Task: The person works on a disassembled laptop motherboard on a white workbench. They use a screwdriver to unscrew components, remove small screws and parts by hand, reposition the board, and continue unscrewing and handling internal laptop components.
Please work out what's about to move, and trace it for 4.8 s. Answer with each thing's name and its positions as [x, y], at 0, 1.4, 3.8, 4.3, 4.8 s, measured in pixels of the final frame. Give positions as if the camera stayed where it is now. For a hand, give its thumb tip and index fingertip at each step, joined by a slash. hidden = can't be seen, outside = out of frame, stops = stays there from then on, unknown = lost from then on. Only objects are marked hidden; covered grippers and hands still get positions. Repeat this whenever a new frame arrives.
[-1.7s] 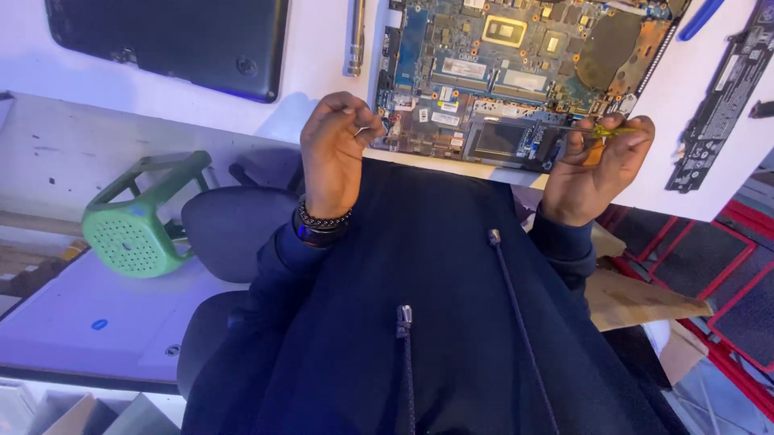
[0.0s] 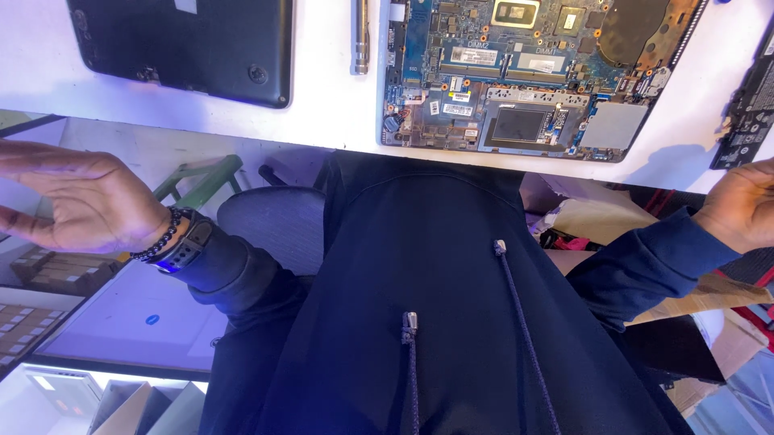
opened laptop with exposed motherboard: [526, 51] [526, 51] [657, 128] [636, 84] [581, 31]
left hand: outside [332, 3]/outside [366, 95]/[332, 68] [243, 24]/outside outside

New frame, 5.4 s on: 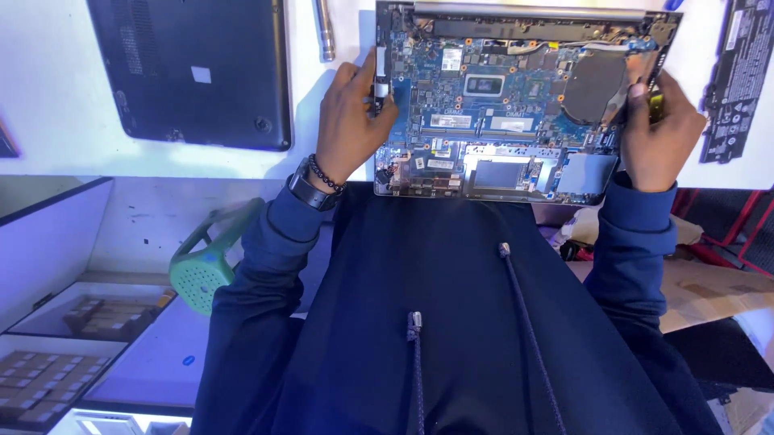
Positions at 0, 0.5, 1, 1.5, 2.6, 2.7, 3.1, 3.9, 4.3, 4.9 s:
opened laptop with exposed motherboard: [510, 106] [498, 99] [501, 92] [500, 83] stops
screwdriver with translucent yellow handle: [656, 106] [634, 81] [648, 72] [636, 97] [505, 114] [505, 117] [479, 102] [483, 90] [479, 93] [452, 88]
tiny black screw: hidden hidden hidden hidden [395, 53] [400, 69] [423, 79] [418, 84] [413, 93] [388, 105]
left hand: [391, 98]/[376, 44] [385, 90]/[372, 44] [386, 52]/[371, 13] outside [396, 61]/[385, 51] [393, 72]/[389, 60] [424, 87]/[429, 83] [406, 82]/[414, 70] [403, 89]/[406, 82] [402, 111]/[375, 59]
right hand: [638, 82]/[641, 67] [622, 76]/[646, 90] [627, 64]/[656, 75] [612, 75]/[619, 78] [489, 124]/[480, 107] [494, 130]/[478, 114] [489, 117]/[483, 98] [509, 93]/[509, 85] [491, 95]/[504, 81] [451, 90]/[464, 70]

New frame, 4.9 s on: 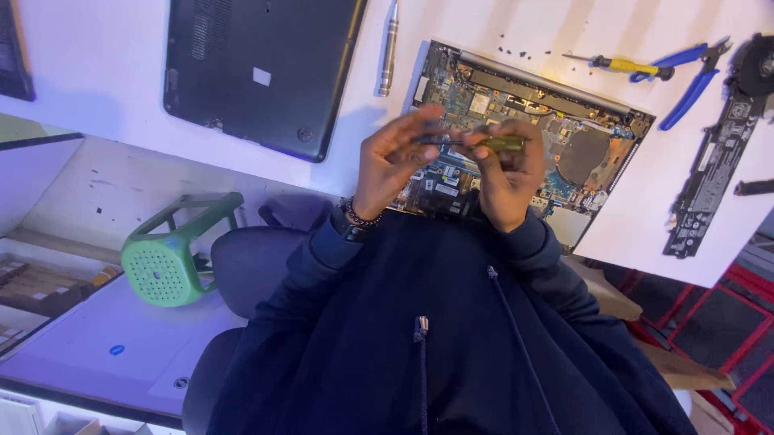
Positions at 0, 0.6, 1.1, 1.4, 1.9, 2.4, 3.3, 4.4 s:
screwdriver with translucent yellow handle: [484, 143] [457, 151] [431, 156] [427, 158] [422, 159] [415, 164] [402, 160] [398, 165]
tiny black screw: [426, 143] [412, 154] hidden hidden hidden hidden hidden hidden
left hand: [437, 151]/[423, 101] [398, 169]/[395, 162] [399, 178]/[396, 175] [400, 181]/[394, 179] [398, 182]/[394, 181] [397, 185]/[390, 186] [401, 162]/[400, 151] [404, 159]/[410, 163]
right hand: [483, 144]/[497, 131] [448, 152]/[469, 138] [422, 156]/[435, 144] [418, 155]/[427, 147] [412, 155]/[419, 149] [405, 160]/[410, 154] [389, 175]/[414, 150] [391, 176]/[409, 150]

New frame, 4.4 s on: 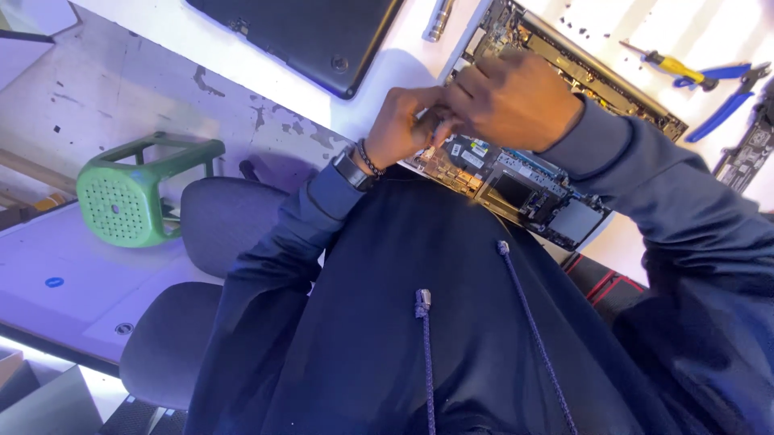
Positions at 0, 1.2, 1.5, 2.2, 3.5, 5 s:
screwdriver with translucent yellow handle: [445, 109] hidden hidden [640, 185] [544, 95] [572, 83]
left hand: [448, 108]/[454, 111] [446, 104]/[454, 112] [439, 106]/[450, 113] [568, 11]/[538, 16] [468, 91]/[480, 82] [477, 118]/[475, 62]
right hand: [435, 119]/[461, 94] [457, 127]/[446, 109] [454, 119]/[448, 97] [654, 185]/[660, 184] [561, 94]/[577, 83] [574, 82]/[614, 47]

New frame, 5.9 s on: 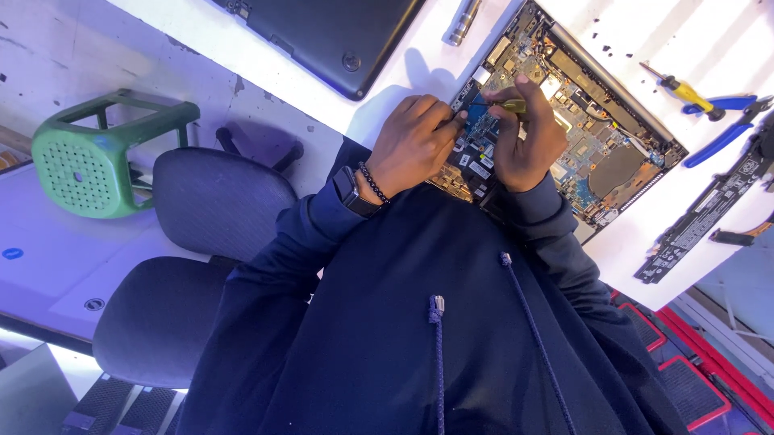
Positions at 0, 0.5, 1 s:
screwdriver with translucent yellow handle: [507, 106] [491, 109] [494, 112]
left hand: [460, 130]/[460, 117] [468, 114]/[466, 95] [479, 104]/[496, 110]
right hand: [506, 98]/[521, 77] [478, 108]/[486, 100] [499, 132]/[482, 116]

